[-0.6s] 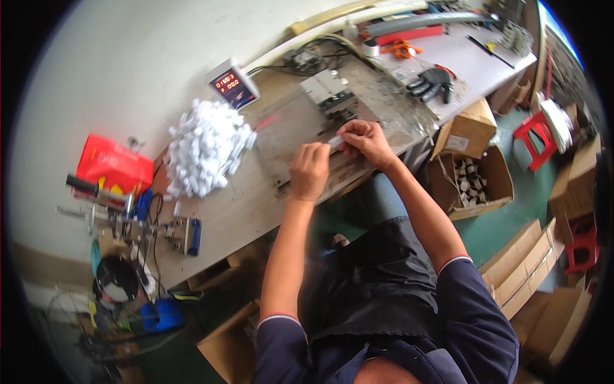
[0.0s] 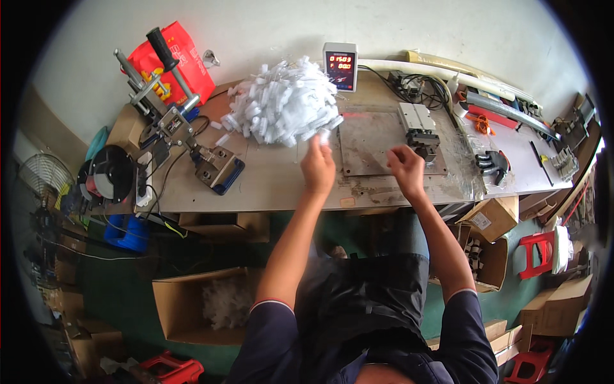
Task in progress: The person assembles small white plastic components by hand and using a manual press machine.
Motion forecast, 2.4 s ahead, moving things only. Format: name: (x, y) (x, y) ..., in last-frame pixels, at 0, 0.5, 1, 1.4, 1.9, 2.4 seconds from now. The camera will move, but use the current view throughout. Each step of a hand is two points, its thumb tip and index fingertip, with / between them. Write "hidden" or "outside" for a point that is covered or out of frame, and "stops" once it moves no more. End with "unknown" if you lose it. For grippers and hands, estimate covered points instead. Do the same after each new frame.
small white plastic component: (324, 137) (333, 131) (368, 137) (428, 167) (421, 158) (423, 155)
right hand: (390, 152)/(389, 152) (335, 131)/(334, 125) (374, 148)/(375, 145) (431, 179)/(434, 174) (426, 168)/(429, 166) (426, 165)/(428, 164)

